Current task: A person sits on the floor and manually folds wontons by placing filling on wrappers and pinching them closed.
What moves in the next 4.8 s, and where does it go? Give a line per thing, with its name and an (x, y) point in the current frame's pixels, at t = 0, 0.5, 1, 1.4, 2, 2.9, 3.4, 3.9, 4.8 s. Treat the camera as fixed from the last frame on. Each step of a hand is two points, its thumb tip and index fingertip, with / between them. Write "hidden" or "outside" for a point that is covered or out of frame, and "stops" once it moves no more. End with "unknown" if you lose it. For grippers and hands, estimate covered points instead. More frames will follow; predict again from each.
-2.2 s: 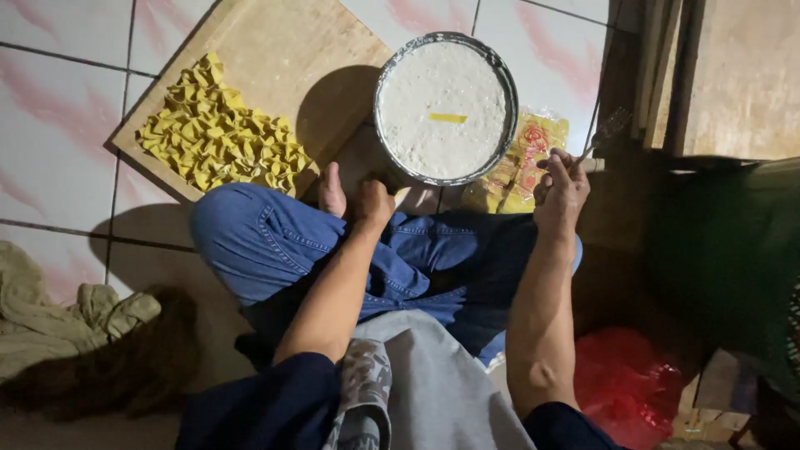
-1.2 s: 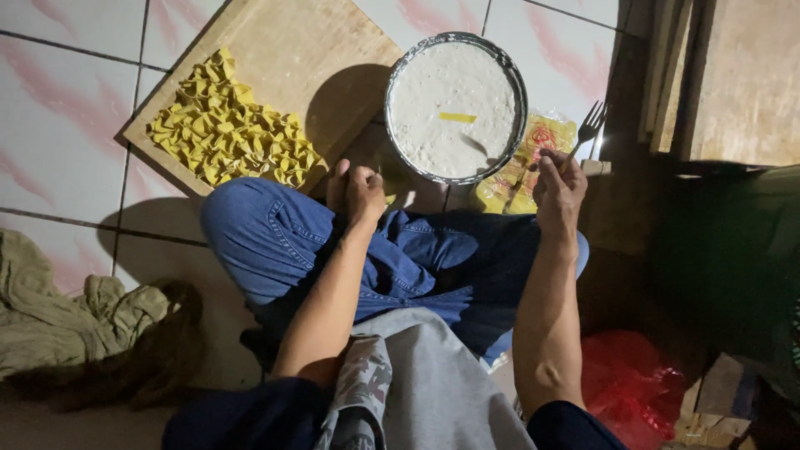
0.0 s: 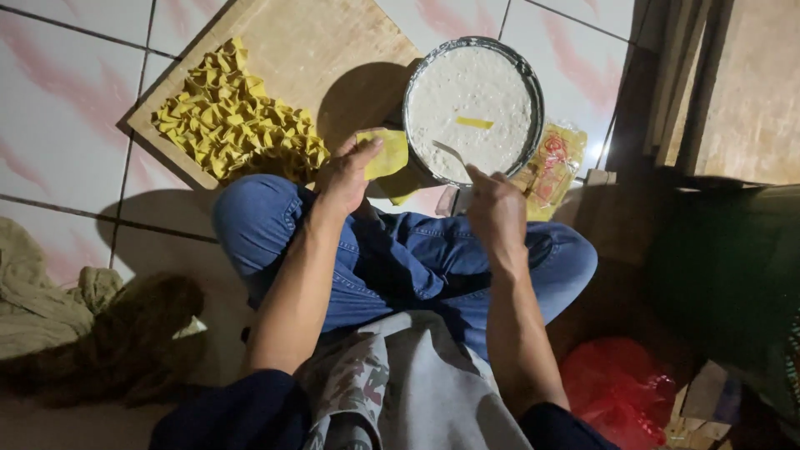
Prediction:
metal fork: (465, 165) (450, 179) (444, 168) (418, 162) (408, 172) (443, 181) (419, 188) (395, 188) (440, 163)
left hand: (380, 139)/(379, 132) (375, 128)/(372, 139) (369, 123)/(373, 129) (361, 126)/(367, 130) (356, 127)/(363, 127) (367, 130)/(378, 133) (359, 129)/(369, 128) stops
right hand: (477, 194)/(465, 170) (464, 193)/(448, 175) (451, 180)/(441, 170) (436, 192)/(425, 171) (425, 201)/(416, 182) (464, 192)/(449, 179) (436, 206)/(426, 197) (408, 202)/(399, 189) (447, 188)/(438, 167)

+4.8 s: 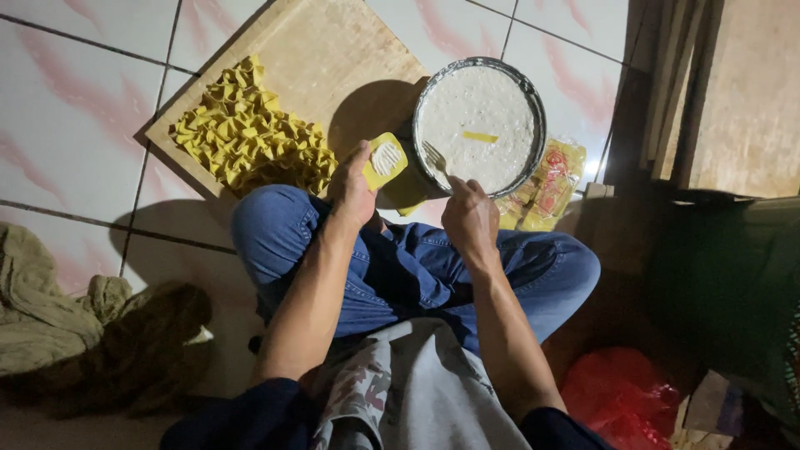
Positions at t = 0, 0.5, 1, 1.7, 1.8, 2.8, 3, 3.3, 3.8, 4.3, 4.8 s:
metal fork: (448, 176) (403, 187) (411, 196) (419, 208) (446, 203) (499, 173) (475, 181) (462, 184) (431, 198) (433, 207) (453, 182)
yellow wonton wrapper: (385, 160) (391, 161) (386, 158) (392, 162) (400, 176) (409, 185) (402, 178) (397, 171) (393, 172) stops
left hand: (367, 142)/(374, 141) (375, 142)/(388, 147) (358, 140)/(378, 139) (368, 140)/(390, 140) (391, 150)/(406, 152) (419, 165)/(416, 186) (397, 151)/(405, 159) (386, 148)/(396, 153) (370, 145)/(391, 145) (368, 141)/(391, 140) (377, 143)/(386, 143)
right hand: (455, 199)/(446, 180) (417, 211)/(408, 192) (425, 215)/(416, 200) (444, 230)/(432, 217) (467, 220)/(452, 212) (517, 186)/(515, 181) (488, 195)/(486, 192) (475, 194)/(471, 194) (451, 213)/(443, 208) (450, 221)/(443, 216) (461, 200)/(461, 198)

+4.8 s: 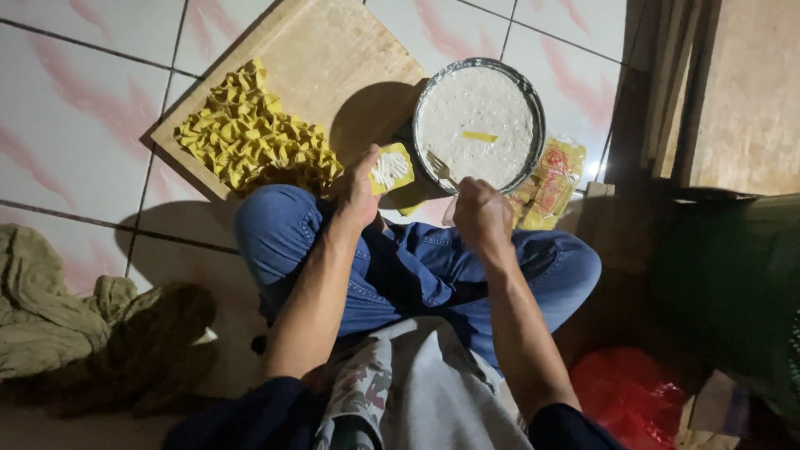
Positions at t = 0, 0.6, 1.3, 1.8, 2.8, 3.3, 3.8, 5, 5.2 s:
metal fork: (452, 183) (420, 199) (438, 203) (425, 208) (436, 197) (483, 203) (508, 208) (482, 190) (496, 182)
yellow wonton wrapper: (391, 167) (391, 172) (392, 173) (397, 176) (417, 210) (444, 211) (457, 224) (446, 232) (414, 187)
left hand: (377, 145)/(386, 144) (369, 148)/(387, 154) (368, 147)/(385, 154) (373, 153)/(388, 159) (417, 184)/(398, 176) (428, 233)/(426, 196) (449, 229)/(439, 223) (445, 229)/(452, 229) (407, 185)/(415, 182)
right hand: (461, 201)/(461, 198) (437, 216)/(430, 209) (456, 221)/(452, 214) (431, 221)/(437, 220) (433, 216)/(437, 210) (467, 223)/(484, 204) (462, 227)/(465, 223) (451, 226)/(470, 192) (469, 219)/(486, 186)

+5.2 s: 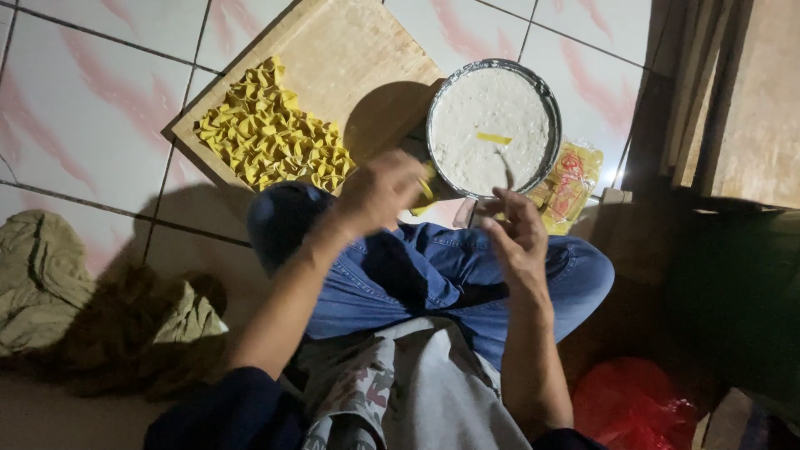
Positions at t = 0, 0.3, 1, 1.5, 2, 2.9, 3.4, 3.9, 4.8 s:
metal fork: (509, 183) (535, 218) (531, 220) (529, 218) (526, 217) (522, 217) (521, 215) (508, 206) (480, 197)
yellow wonton wrapper: (425, 185) (340, 94) hidden hidden hidden (326, 121) stops
yellow wonton wrapper: hidden hidden hidden hidden hidden hidden (415, 210) (411, 170) (405, 161)
left hand: (419, 183)/(427, 180) (328, 86)/(336, 85) (323, 122)/(331, 120) (326, 117)/(329, 124) (332, 112)/(332, 116) (421, 211)/(417, 208) (421, 188)/(410, 185) (413, 161)/(404, 147) (394, 143)/(396, 145)
right hand: (480, 219)/(498, 186) (517, 247)/(521, 230) (516, 248)/(517, 225) (512, 245)/(514, 223) (510, 243)/(512, 222) (507, 243)/(507, 224) (507, 241)/(506, 223) (510, 229)/(503, 215) (496, 219)/(479, 201)

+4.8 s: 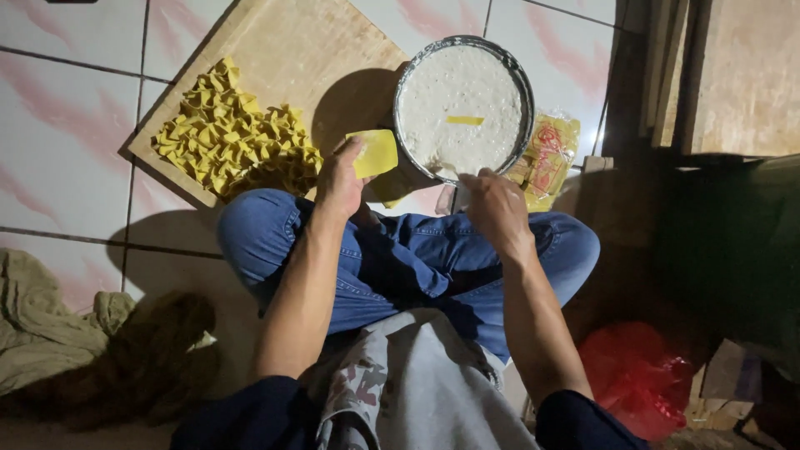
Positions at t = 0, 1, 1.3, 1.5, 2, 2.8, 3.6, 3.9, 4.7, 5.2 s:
metal fork: (458, 181) (449, 172) (416, 168) (398, 168) (417, 170) (416, 187) (428, 181) (439, 181) (448, 179) (449, 180)
yellow wonton wrapper: (374, 153) (373, 153) (377, 153) (379, 152) (372, 149) (375, 148) (387, 165) (393, 181) (399, 176) (406, 201)
left hand: (359, 135)/(363, 137) (362, 135)/(366, 141) (356, 131)/(366, 136) (351, 131)/(366, 135) (356, 130)/(363, 131) (352, 130)/(366, 131) (378, 142)/(384, 148) (391, 155)/(394, 164) (390, 153)/(395, 163) (394, 195)/(385, 167)
right hand: (476, 202)/(457, 185) (472, 184)/(459, 173) (439, 201)/(422, 179) (414, 194)/(407, 178) (441, 197)/(430, 182) (432, 201)/(419, 190) (456, 200)/(443, 195) (465, 188)/(452, 184) (482, 188)/(469, 194) (478, 178)/(471, 186)

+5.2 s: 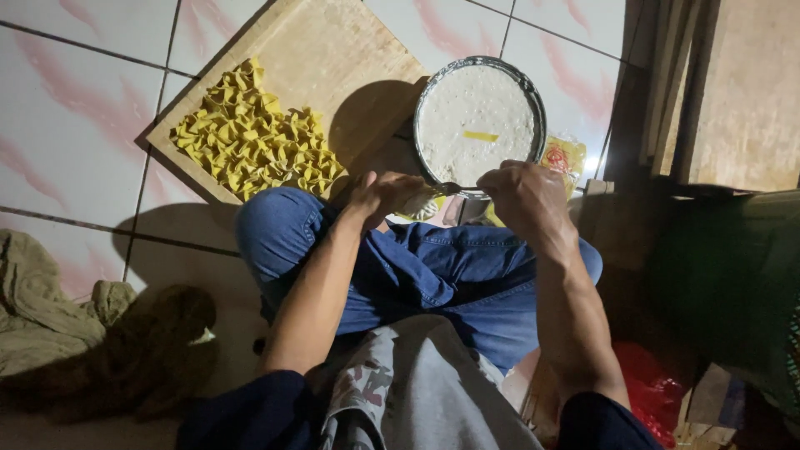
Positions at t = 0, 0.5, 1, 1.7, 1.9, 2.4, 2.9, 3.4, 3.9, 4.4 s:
metal fork: (462, 189) (448, 195) (453, 186) (480, 173) (459, 187) (494, 164) (475, 192) (459, 210) (494, 212) (519, 223)
yellow wonton wrapper: (420, 206) (423, 209) (423, 217) (426, 207) (426, 209) (431, 212) (410, 178) (430, 195) (447, 209) (463, 217)
left hand: (409, 200)/(400, 173) (384, 166)/(416, 166) (414, 229)/(405, 185) (411, 216)/(414, 183) (387, 177)/(402, 174) (392, 185)/(413, 192) (394, 157)/(412, 158) (412, 171)/(398, 172) (432, 205)/(452, 194) (456, 232)/(444, 226)
right hand: (490, 189)/(484, 196) (481, 194)/(480, 209) (475, 175)/(471, 180) (501, 173)/(503, 182) (487, 183)/(491, 194) (517, 162)/(518, 163) (474, 220)/(475, 219) (457, 214)/(467, 221) (470, 218)/(478, 203) (482, 228)/(494, 211)

